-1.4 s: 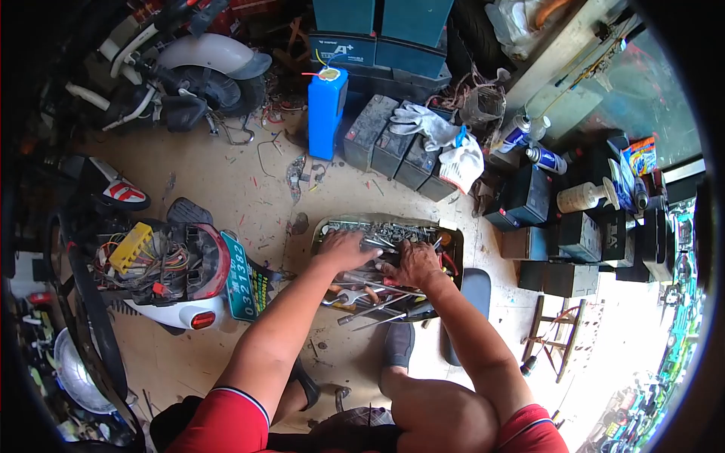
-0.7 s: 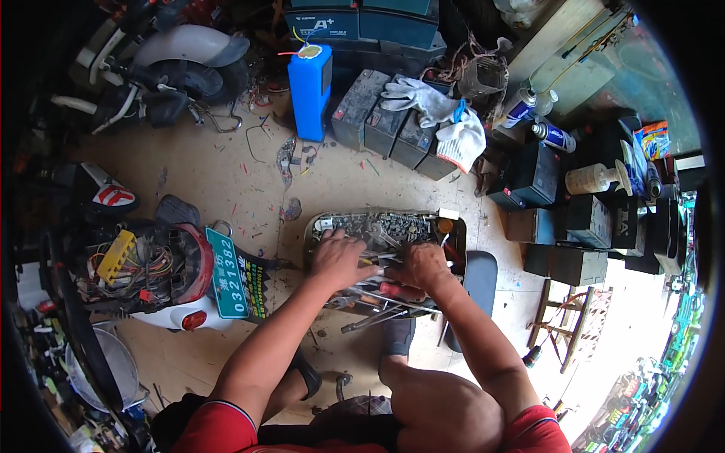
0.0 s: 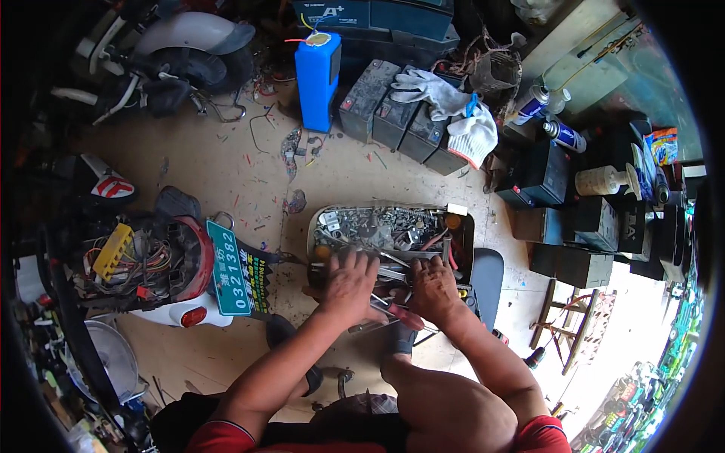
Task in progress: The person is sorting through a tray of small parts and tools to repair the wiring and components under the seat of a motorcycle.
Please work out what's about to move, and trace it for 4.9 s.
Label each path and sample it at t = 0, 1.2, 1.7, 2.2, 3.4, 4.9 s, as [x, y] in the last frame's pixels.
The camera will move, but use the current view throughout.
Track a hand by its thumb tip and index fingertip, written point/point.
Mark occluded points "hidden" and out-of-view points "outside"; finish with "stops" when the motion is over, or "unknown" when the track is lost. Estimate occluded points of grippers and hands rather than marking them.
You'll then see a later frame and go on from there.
left hand: [386, 316]/[373, 259] [400, 312]/[395, 265] stops
right hand: [397, 296]/[418, 266] [374, 240]/[358, 227] [433, 246]/[414, 234] [380, 242]/[360, 231] [356, 237]/[337, 230] [429, 270]/[424, 261]

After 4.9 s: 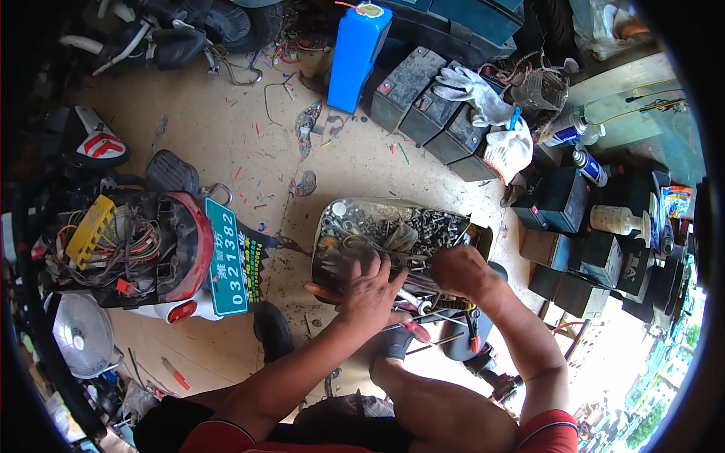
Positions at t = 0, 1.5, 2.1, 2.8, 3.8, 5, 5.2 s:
right hand: [438, 277]/[434, 266] [382, 236]/[381, 233] [389, 230]/[392, 228] [402, 237]/[412, 235] [427, 235]/[426, 233] [423, 224]/[422, 223] [422, 223]/[422, 225]

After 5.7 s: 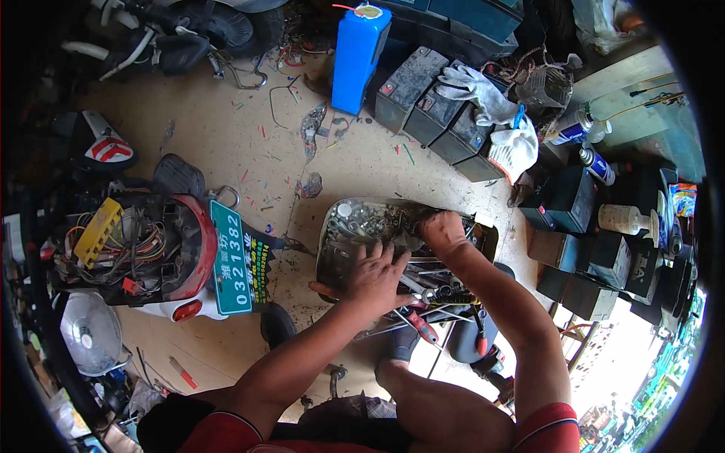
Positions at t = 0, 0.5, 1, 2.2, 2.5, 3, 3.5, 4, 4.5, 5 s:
pile of wrenches and screwdrivers: [418, 288] [418, 282] [363, 303] stops
long metal bolt: hidden hidden [458, 219] [263, 447] [277, 445] outside outside outside outside [277, 406]
left hand: [410, 298]/[406, 251] [407, 286]/[402, 244] [330, 282]/[328, 270] [316, 322]/[309, 324] [327, 324]/[331, 327] [268, 446]/[269, 435] [285, 452]/[290, 443] outside/[270, 447] outside [258, 390]/[300, 394]
right hand: [429, 226]/[429, 226] [435, 229]/[432, 229] [454, 227]/[453, 228] outside outside/[288, 443] outside outside outside outside [293, 428]/[287, 402]

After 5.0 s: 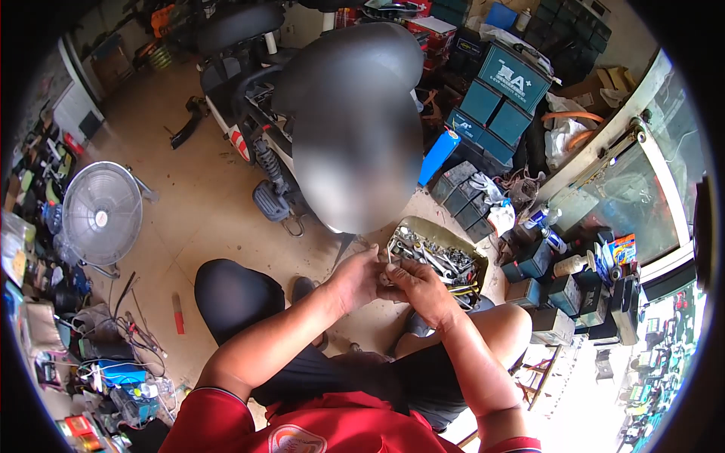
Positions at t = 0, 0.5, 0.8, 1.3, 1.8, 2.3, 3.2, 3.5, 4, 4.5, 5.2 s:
left hand: [379, 248]/[401, 258] [329, 201]/[335, 203] [320, 165]/[317, 173] [321, 160]/[322, 154] [296, 138]/[309, 147] [295, 142]/[307, 152] [290, 143]/[302, 151] [287, 140]/[302, 150] [287, 140]/[303, 153] [289, 139]/[308, 151] [294, 139]/[309, 157]
right hand: [395, 271]/[384, 270] [420, 213]/[416, 196] [392, 183]/[393, 184] [389, 176]/[381, 171] [379, 189]/[385, 177] [373, 197]/[378, 182] [367, 202]/[375, 187] [371, 200]/[378, 183] [369, 201]/[375, 188] [372, 198]/[375, 186] [374, 197]/[382, 178]

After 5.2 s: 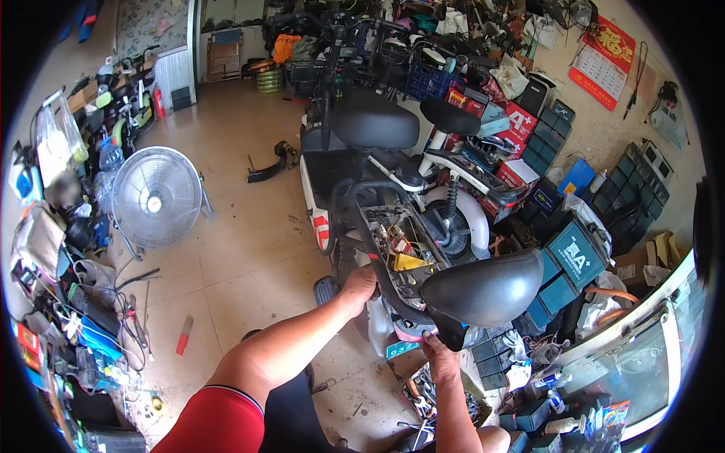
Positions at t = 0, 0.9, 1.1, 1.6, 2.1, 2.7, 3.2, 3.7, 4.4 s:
left hand: [382, 259]/[386, 278] [376, 262]/[381, 280] [373, 256]/[380, 274] [375, 252]/[382, 268] [376, 258]/[382, 268] [373, 274]/[410, 298] [374, 268]/[412, 290] stops
right hand: [427, 336]/[439, 321] [419, 341]/[429, 330] [422, 336]/[432, 325] [426, 331]/[436, 320] [433, 328]/[440, 318] [451, 325]/[452, 313] [450, 329]/[450, 316] [499, 327]/[492, 320] [425, 270]/[419, 273]

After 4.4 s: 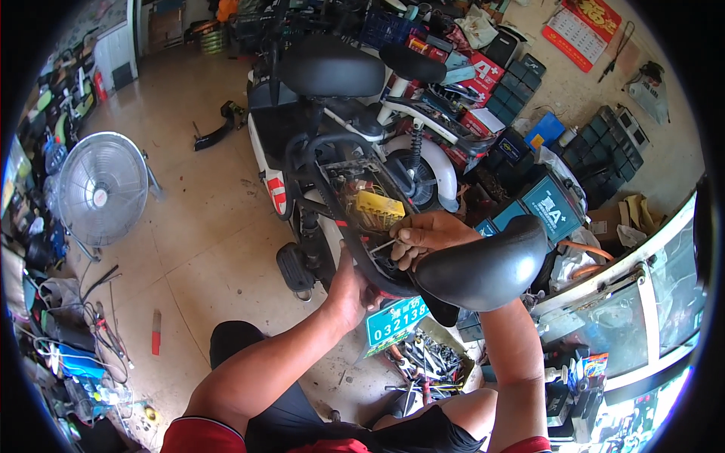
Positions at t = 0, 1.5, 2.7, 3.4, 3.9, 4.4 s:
long metal bolt: [383, 246] [386, 258] [387, 260] hidden hidden hidden
right hand: [403, 234]/[395, 237] [399, 264]/[393, 255] [403, 268]/[395, 256] [407, 274]/[401, 264] stops

